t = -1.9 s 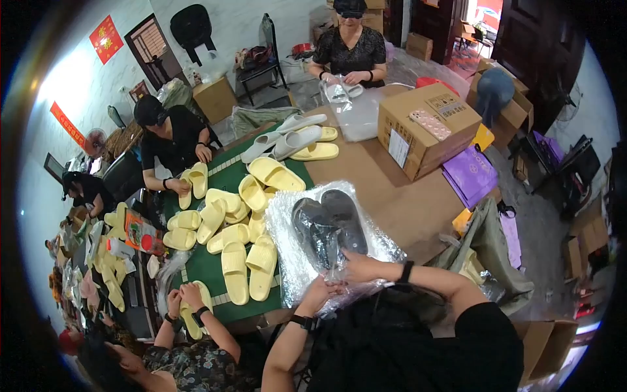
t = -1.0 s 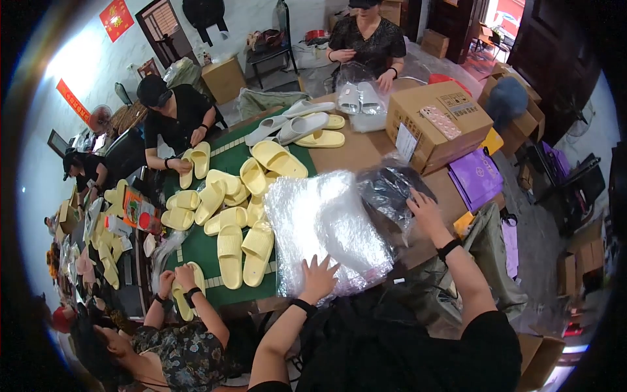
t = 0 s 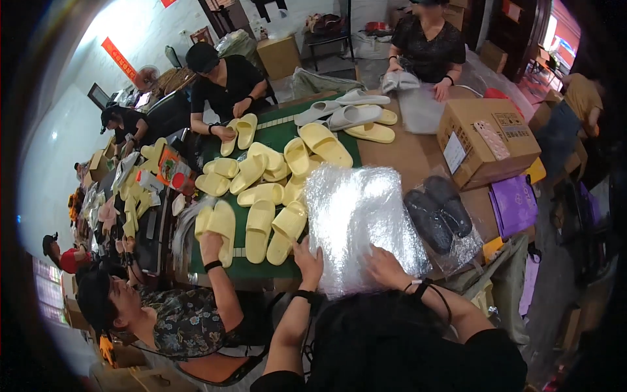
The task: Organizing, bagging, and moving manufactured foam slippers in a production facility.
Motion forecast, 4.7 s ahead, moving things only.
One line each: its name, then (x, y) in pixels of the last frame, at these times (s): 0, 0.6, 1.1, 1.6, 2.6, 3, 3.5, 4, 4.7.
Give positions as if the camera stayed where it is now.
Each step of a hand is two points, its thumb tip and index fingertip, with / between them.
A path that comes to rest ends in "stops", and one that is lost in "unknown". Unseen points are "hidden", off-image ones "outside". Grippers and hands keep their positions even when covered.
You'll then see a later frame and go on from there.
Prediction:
pair of yellow slippers: (273, 231) (275, 227) (291, 190) (372, 209) (371, 221) (390, 226) (373, 270) (405, 254) (395, 208)
clear plastic bag: hidden hidden hidden hidden hidden hidden hidden (363, 219) (392, 215)
left hand: (320, 249)/(306, 237) (291, 226)/(291, 216) (302, 212)/(295, 194) (391, 218)/(393, 196) (350, 285)/(357, 274) (357, 269)/(350, 244) (347, 228)/(351, 211) (366, 229)/(373, 215) (402, 273)/(416, 261)
right hand: (369, 269)/(366, 254) (357, 284)/(350, 267) (356, 283)/(347, 267) (358, 288)/(350, 271) (358, 230)/(367, 222) (397, 237)/(397, 227) (386, 270)/(382, 265) (405, 259)/(406, 258) (379, 235)/(388, 221)

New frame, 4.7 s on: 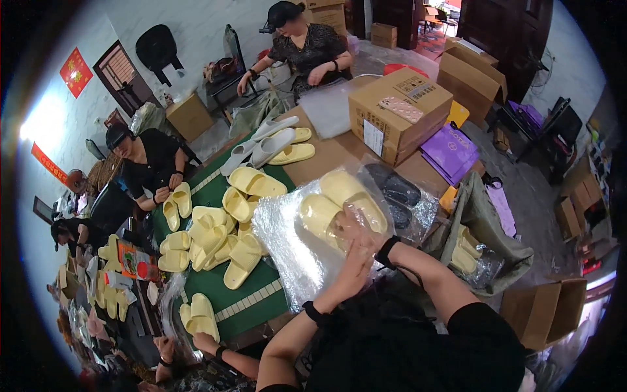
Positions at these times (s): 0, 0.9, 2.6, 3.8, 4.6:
pair of yellow slippers: (341, 211) (361, 164) stops
pair of yellow slippers: (241, 260) (241, 260) (301, 222) (300, 233) (302, 233)
smartphone in pink case: (402, 109) (402, 109) (402, 109) (395, 91) (403, 124)
clear plastic bag: (343, 218) (369, 170) (374, 176) stops
left hand: (373, 261)/(380, 244) (343, 273)/(337, 265) (320, 231)/(304, 220) (344, 276)/(340, 256) (341, 270)/(340, 256)
right hand: (338, 240)/(339, 224) (375, 160)/(374, 151) (344, 288)/(337, 287) (398, 96)/(394, 90) (415, 115)/(392, 117)

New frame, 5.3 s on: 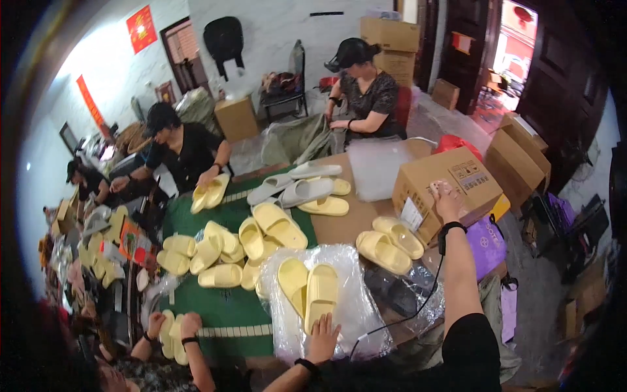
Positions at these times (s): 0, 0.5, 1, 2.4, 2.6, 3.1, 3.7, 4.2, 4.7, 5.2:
pair of yellow slippers: (310, 291) (310, 291) (309, 292) (378, 289) (396, 289) (362, 300) (344, 325) (379, 320) (344, 339) (350, 345)
left hand: (334, 335)/(339, 324) (338, 337)/(341, 323) (329, 354)/(335, 343) (320, 346)/(334, 333) (325, 343)/(333, 333) (299, 337)/(300, 323) (313, 330)/(317, 327) (335, 327)/(325, 306) (327, 321)/(326, 316) (316, 302)/(315, 299)
right hand: (434, 196)/(439, 185) (330, 299)/(321, 288) (315, 298)/(318, 286) (372, 306)/(376, 297) (396, 302)/(399, 294) (362, 308)/(365, 301) (356, 323)/(352, 319) (394, 318)/(386, 315) (350, 336)/(348, 334) (353, 341)/(353, 340)

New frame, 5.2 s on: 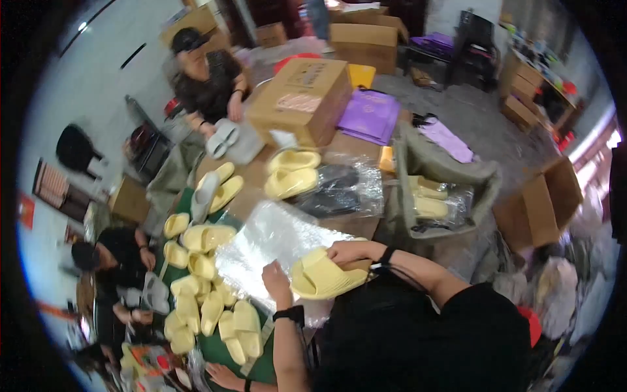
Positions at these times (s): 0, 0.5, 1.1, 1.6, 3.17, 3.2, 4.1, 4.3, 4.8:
pair of yellow slippers: (331, 270) (337, 237) (290, 235) (269, 248) (294, 156) stops
pair of yellow slippers: (241, 332) (241, 332) (241, 332) (241, 332) (241, 332) (241, 332) (244, 332) (233, 338) (195, 302)
clear plastic bag: (279, 255) (281, 260) (287, 245) (272, 257) (298, 163) stops
left hand: (277, 264)/(276, 263) (297, 262)/(294, 253) (318, 275)/(303, 261) (309, 287)/(294, 277) (298, 294)/(281, 288) (298, 294)/(282, 288) (257, 317)/(255, 318) (233, 323)/(230, 326) (230, 314)/(209, 317)
right hand: (328, 266)/(330, 265) (325, 253)/(327, 250) (296, 257)/(294, 252) (277, 261)/(267, 253) (314, 276)/(293, 273) (313, 282)/(293, 278) (309, 301)/(294, 296) (310, 299)/(296, 295) (312, 298)/(299, 294)

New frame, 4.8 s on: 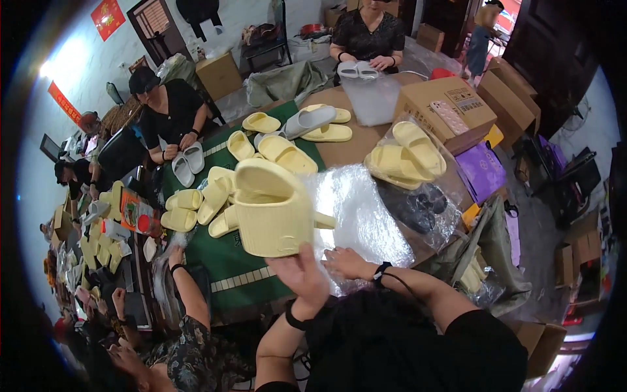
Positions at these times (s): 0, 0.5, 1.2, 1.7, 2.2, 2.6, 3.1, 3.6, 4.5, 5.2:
pair of yellow slippers: (276, 208) (364, 217) (357, 218) (359, 216) (360, 216) (364, 214) (362, 214) (363, 215) (388, 233) (393, 259)
left hand: (298, 243)/(272, 230) (354, 243)/(351, 232) (342, 283)/(340, 272) (312, 368)/(316, 365) (384, 382)/(389, 376) (375, 383)/(377, 380) (366, 381)/(373, 378) (348, 382)/(358, 379) (365, 258)/(355, 240) (367, 265)/(357, 245)
right hand: (334, 273)/(326, 262) (348, 291)/(335, 284) (365, 219)/(369, 211) (371, 217)/(377, 214) (364, 213)/(365, 206) (367, 210)/(365, 202) (369, 213)/(367, 203) (367, 218)/(368, 212) (399, 227)/(393, 223) (407, 255)/(399, 255)

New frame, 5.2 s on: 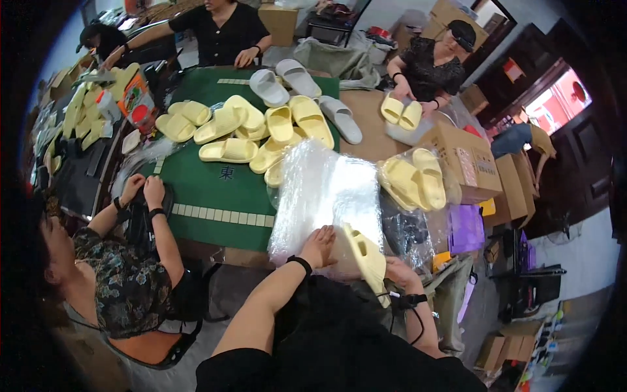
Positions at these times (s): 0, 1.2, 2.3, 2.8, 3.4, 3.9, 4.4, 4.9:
pair of yellow slippers: (367, 261) (355, 261) (354, 199) (345, 209) (420, 174) (390, 182) stops
clear plastic bag: hidden (332, 197) (354, 205) (349, 217) (419, 188) (391, 195) stops
left hand: (335, 257)/(334, 234) (332, 220)/(334, 211) (376, 260)/(393, 239) (379, 248)/(374, 226) (320, 251)/(319, 244) (320, 240)/(322, 236) (244, 158)/(222, 152) (235, 130)/(227, 127)
right hand: (379, 264)/(371, 261) (374, 271)/(365, 266) (352, 243)/(351, 231) (362, 243)/(356, 236) (418, 184)/(425, 180) (334, 243)/(328, 226) (313, 256)/(306, 237) (308, 257)/(303, 240)

